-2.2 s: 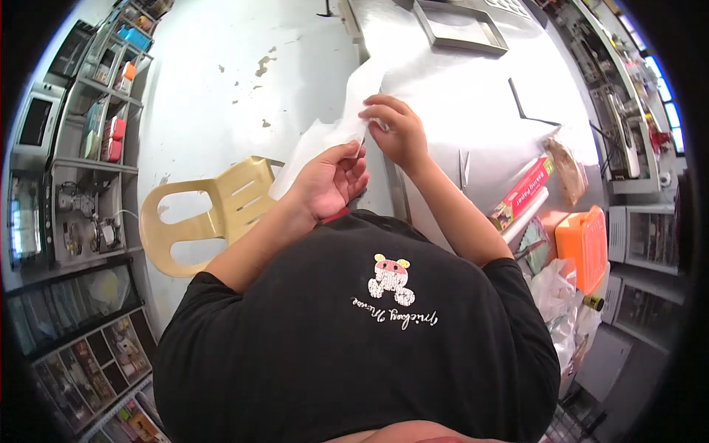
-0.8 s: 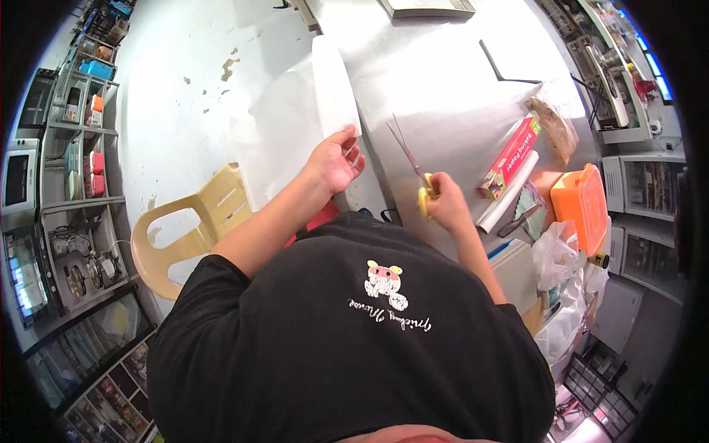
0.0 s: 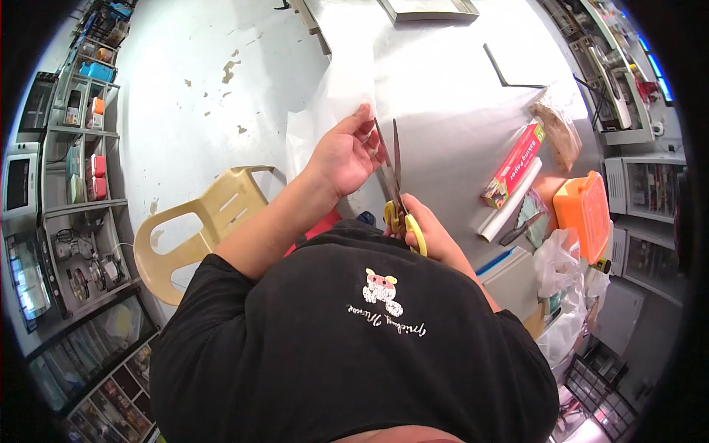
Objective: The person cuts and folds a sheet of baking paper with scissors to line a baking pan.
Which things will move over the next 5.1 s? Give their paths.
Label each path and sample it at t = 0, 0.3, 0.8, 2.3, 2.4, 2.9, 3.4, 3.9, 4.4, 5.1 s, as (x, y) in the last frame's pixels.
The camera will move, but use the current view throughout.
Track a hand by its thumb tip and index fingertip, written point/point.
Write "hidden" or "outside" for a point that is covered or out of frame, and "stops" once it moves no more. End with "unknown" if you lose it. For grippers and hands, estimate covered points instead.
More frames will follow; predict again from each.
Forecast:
white baking paper sheet: (338, 89) (341, 88) (348, 83) (331, 84) (330, 84) (330, 81) (327, 82) (296, 79) (299, 96) (277, 175)
yellow-handled scissors: (398, 193) (395, 176) (393, 161) (385, 148) (384, 147) (381, 146) (381, 146) (454, 167) (433, 151) (433, 151)
left hand: (360, 107)/(366, 118) (366, 107)/(372, 112) (369, 102)/(377, 110) (367, 108)/(375, 117) (365, 108)/(374, 117) (362, 105)/(371, 116) (361, 104)/(370, 113) (316, 107)/(325, 114) (296, 154)/(299, 163) (182, 118)/(204, 97)
right hand: (402, 236)/(393, 215) (410, 224)/(386, 205) (415, 208)/(376, 194) (395, 191)/(378, 192) (394, 189)/(377, 192) (393, 185)/(373, 195) (396, 187)/(375, 194) (448, 187)/(450, 187) (402, 134)/(410, 92) (328, 123)/(329, 119)

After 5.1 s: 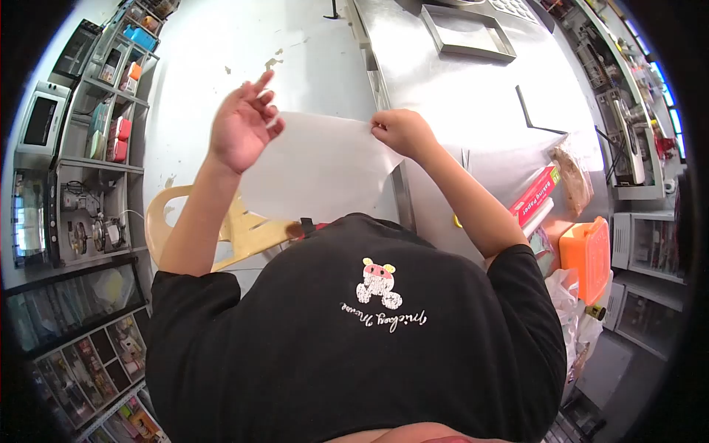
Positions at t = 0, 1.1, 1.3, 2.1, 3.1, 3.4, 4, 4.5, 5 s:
white baking paper sheet: (319, 166) (308, 127) (310, 135) (296, 88) (326, 38) (328, 36) (334, 31) (332, 30) (326, 31)
yellow-handled scissors: (463, 172) (463, 172) (467, 184) (427, 148) (363, 106) (367, 109) (372, 88) (368, 77) (367, 71)
left hand: (252, 88)/(274, 76) (369, 128)/(380, 138) (366, 133)/(373, 143) (326, 76)/(337, 83) (343, 38)/(355, 50) (345, 37)/(356, 49) (354, 39)/(364, 49) stops
right hand: (375, 129)/(376, 127) (410, 123)/(417, 100) (463, 196)/(473, 188) (427, 174)/(438, 163) (356, 128)/(361, 136) (359, 133)/(363, 139) (375, 105)/(363, 122) (370, 91)/(358, 108) (365, 87)/(356, 104)

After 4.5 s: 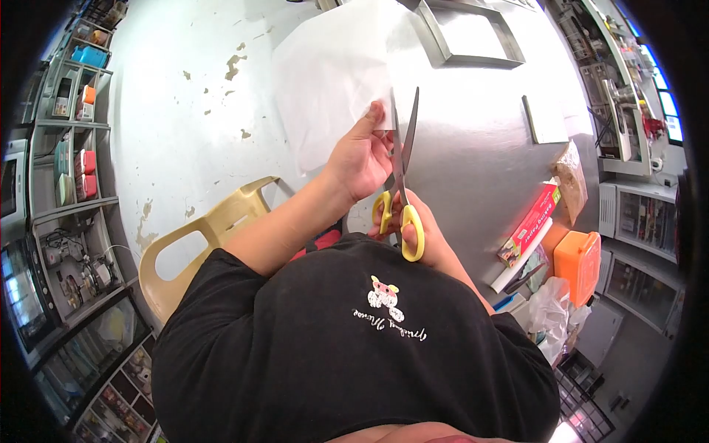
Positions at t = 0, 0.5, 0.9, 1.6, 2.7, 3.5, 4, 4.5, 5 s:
white baking paper sheet: (335, 83) (327, 87) (316, 84) (301, 104) (269, 117) (261, 118) (298, 115) (299, 117) (242, 165)
yellow-handled scissors: (399, 175) (397, 165) (395, 165) (393, 170) (475, 148) (305, 67) (352, 67) (368, 71) (156, 113)
left hand: (370, 102)/(384, 111) (375, 104)/(388, 118) (372, 100)/(387, 115) (374, 107)/(384, 119) (357, 116)/(365, 126) (274, 180)/(294, 182) (238, 172)/(251, 164) (252, 145)/(271, 142) (199, 120)/(204, 110)
right hand: (415, 228)/(381, 205) (407, 219)/(380, 203) (403, 217)/(379, 208) (398, 215)/(379, 215) (438, 175)/(449, 158) (319, 103)/(337, 92) (352, 110)/(370, 100) (365, 114)/(383, 107) (219, 103)/(226, 71)

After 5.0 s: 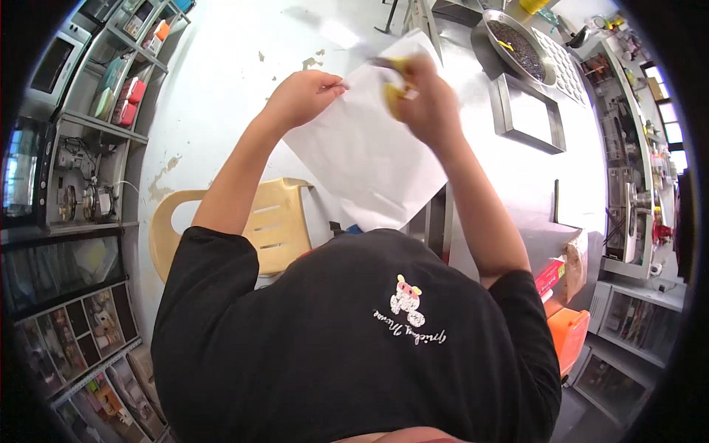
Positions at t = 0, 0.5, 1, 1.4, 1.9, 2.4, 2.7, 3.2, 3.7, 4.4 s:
white baking paper sheet: (366, 144) (375, 152) (407, 142) (434, 138) (437, 149) (481, 133) (483, 135) (490, 137) (493, 140) (502, 149)
yellow-handled scissors: (374, 61) (342, 50) (408, 54) (453, 85) (484, 220) (469, 239) (478, 240) (485, 238) (482, 229) (496, 223)
left hand: (339, 90)/(340, 86) (304, 106)/(303, 106) (295, 120)/(377, 153) (395, 141)/(404, 156) (458, 158)/(460, 166) (486, 152)/(489, 165) (486, 152)/(490, 164) (490, 150)/(493, 163) (488, 157)/(491, 169) (494, 172)/(501, 185)
right hand: (386, 86)/(404, 69) (370, 78)/(383, 61) (421, 79)/(435, 64) (456, 107)/(470, 98) (467, 250)/(474, 236) (458, 270)/(461, 260) (469, 268)/(468, 258) (479, 270)/(473, 258) (475, 263)/(468, 252) (500, 250)/(471, 237)

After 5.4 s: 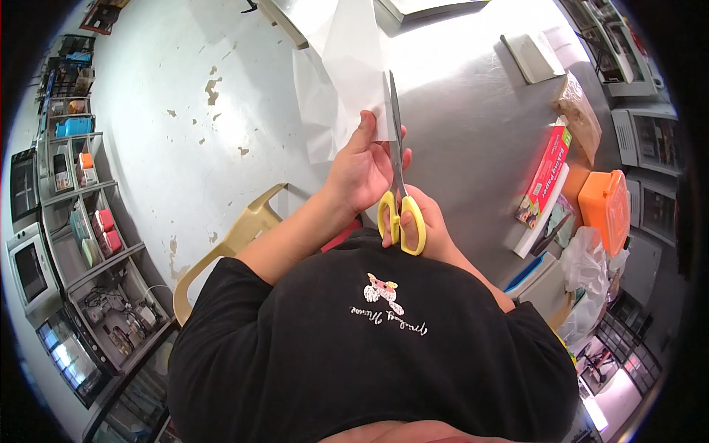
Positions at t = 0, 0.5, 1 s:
white baking paper sheet: (346, 75) (341, 70) (324, 49)
left hand: (359, 111)/(384, 116) (356, 106)/(377, 115) (326, 98)/(343, 102)
right hand: (404, 212)/(388, 208) (397, 204)/(384, 205) (404, 218)/(405, 208)

